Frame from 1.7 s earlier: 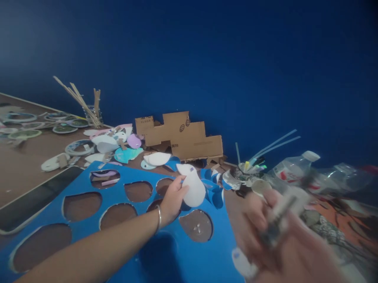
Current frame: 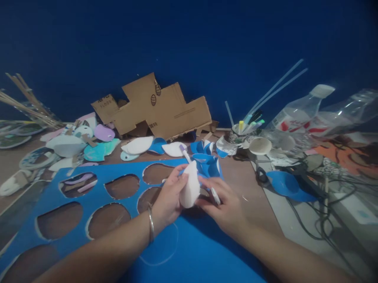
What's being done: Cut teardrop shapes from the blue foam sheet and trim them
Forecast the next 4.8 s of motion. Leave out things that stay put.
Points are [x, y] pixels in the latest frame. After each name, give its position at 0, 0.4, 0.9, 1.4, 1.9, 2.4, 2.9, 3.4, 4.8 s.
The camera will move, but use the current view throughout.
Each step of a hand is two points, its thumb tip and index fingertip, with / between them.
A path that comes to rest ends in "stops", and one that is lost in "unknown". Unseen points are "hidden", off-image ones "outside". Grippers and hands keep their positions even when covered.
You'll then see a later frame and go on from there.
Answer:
white utility knife: [215, 195] [217, 203] [216, 201] [219, 203] [211, 203] [209, 204] [209, 202] [211, 202] [212, 198]
right hand: [199, 199]/[198, 179] [201, 198]/[198, 196] [201, 196]/[197, 191] [204, 197]/[201, 188] [198, 203]/[197, 180] [198, 203]/[202, 171] [198, 203]/[198, 176] stops

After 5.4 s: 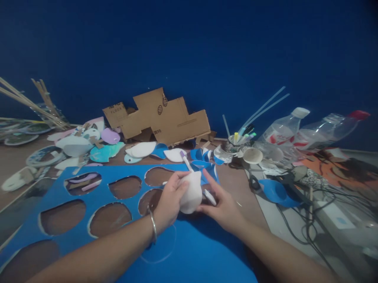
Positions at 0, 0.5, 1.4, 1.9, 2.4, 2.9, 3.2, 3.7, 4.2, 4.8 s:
white teardrop foam piece: [191, 193] [192, 194] [195, 190] [195, 190] [192, 184] [192, 184] [188, 187] [201, 190] [195, 194] [188, 190]
white utility knife: [210, 197] [212, 196] [218, 193] [210, 196] [223, 185] [225, 184] [228, 182] [225, 181] [219, 186] [213, 182]
left hand: [189, 179]/[189, 175] [189, 180]/[189, 175] [193, 183]/[194, 172] [193, 182]/[193, 171] [197, 190]/[187, 170] [198, 190]/[190, 173] [194, 189]/[192, 182] [191, 200]/[204, 201] [197, 185]/[191, 175] [190, 180]/[181, 171]
right hand: [196, 207]/[200, 171] [197, 207]/[196, 179] [201, 198]/[207, 186] [194, 211]/[204, 185] [209, 184]/[207, 174] [208, 184]/[207, 178] [215, 178]/[213, 180] [211, 182]/[211, 185] [207, 187]/[206, 187] [213, 185]/[205, 184]

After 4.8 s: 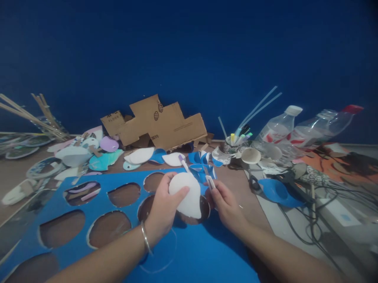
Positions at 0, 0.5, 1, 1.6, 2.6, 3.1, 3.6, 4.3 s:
white teardrop foam piece: [187, 194] [186, 195] [192, 209] [186, 211] [187, 212] stops
white utility knife: [211, 185] [208, 186] [214, 196] [208, 206] [208, 208] [208, 206] [210, 203] [211, 205]
left hand: [188, 184]/[180, 175] [188, 184]/[179, 177] [194, 190]/[190, 181] [190, 185]/[189, 182] [190, 188]/[189, 184] [190, 189]/[188, 183] [191, 190]/[189, 184] [193, 193]/[191, 186]
right hand: [211, 187]/[204, 187] [210, 187]/[202, 190] [220, 197]/[215, 205] [214, 213]/[211, 211] [213, 216]/[210, 211] [215, 215]/[212, 213] [216, 211]/[212, 210] [216, 211]/[216, 212]

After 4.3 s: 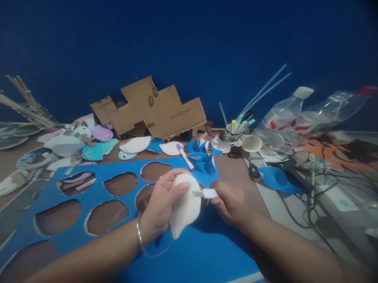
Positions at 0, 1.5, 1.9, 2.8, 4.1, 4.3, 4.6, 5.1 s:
white teardrop foam piece: [185, 203] [189, 201] [191, 207] [191, 191] [193, 180] [188, 176] [179, 181] [177, 195]
white utility knife: [209, 193] [217, 175] [222, 174] [216, 175] [216, 177] [211, 177] [209, 183] [199, 191]
left hand: [189, 182]/[188, 175] [194, 182]/[190, 178] [201, 188]/[197, 184] [182, 169]/[182, 175] [188, 172]/[187, 165] [186, 171]/[186, 163] [178, 169]/[182, 168] [185, 171]/[181, 185]
right hand: [214, 200]/[214, 201] [216, 180]/[208, 186] [206, 188]/[204, 186] [200, 183]/[207, 186] [198, 186]/[201, 185] [203, 182]/[202, 183] [206, 177]/[204, 187] [200, 195]/[199, 194]

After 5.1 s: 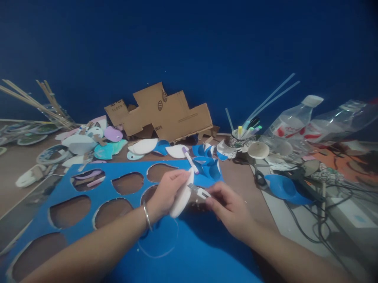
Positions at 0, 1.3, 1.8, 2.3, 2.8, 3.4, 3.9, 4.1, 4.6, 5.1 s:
white teardrop foam piece: [182, 197] [183, 196] [184, 196] [183, 195] [183, 196] [182, 194] [192, 203] [192, 211] [196, 195] [195, 181]
white utility knife: [204, 194] [202, 194] [203, 195] [204, 194] [203, 195] [202, 199] [219, 191] [223, 189] [221, 188] [224, 189]
left hand: [191, 173]/[186, 187] [192, 172]/[187, 187] [192, 172]/[186, 187] [192, 170]/[187, 185] [192, 171]/[188, 185] [191, 169]/[189, 183] [200, 184]/[199, 188] [204, 194]/[202, 196] [205, 200]/[201, 178] [195, 180]/[191, 165]
right hand: [205, 199]/[204, 197] [206, 199]/[208, 203] [207, 199]/[207, 202] [208, 199]/[208, 203] [207, 199]/[208, 203] [206, 203]/[208, 207] [200, 209]/[203, 186] [208, 188]/[207, 181] [206, 186]/[209, 190] [210, 180]/[212, 185]

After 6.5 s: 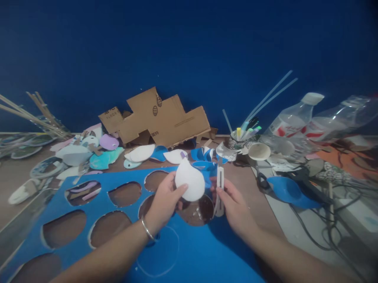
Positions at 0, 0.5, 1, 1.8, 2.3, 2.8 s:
white teardrop foam piece: [190, 182] [179, 179] [180, 180] [177, 180] stops
white utility knife: [220, 189] [207, 192] [201, 197] [203, 195] stops
left hand: [190, 183]/[187, 174] [178, 173]/[176, 169] [176, 175]/[171, 169] [177, 178]/[169, 170] [176, 178]/[167, 169] [176, 179]/[165, 169]
right hand: [217, 184]/[211, 181] [210, 196]/[202, 188] [209, 200]/[200, 191] [212, 199]/[202, 188] stops

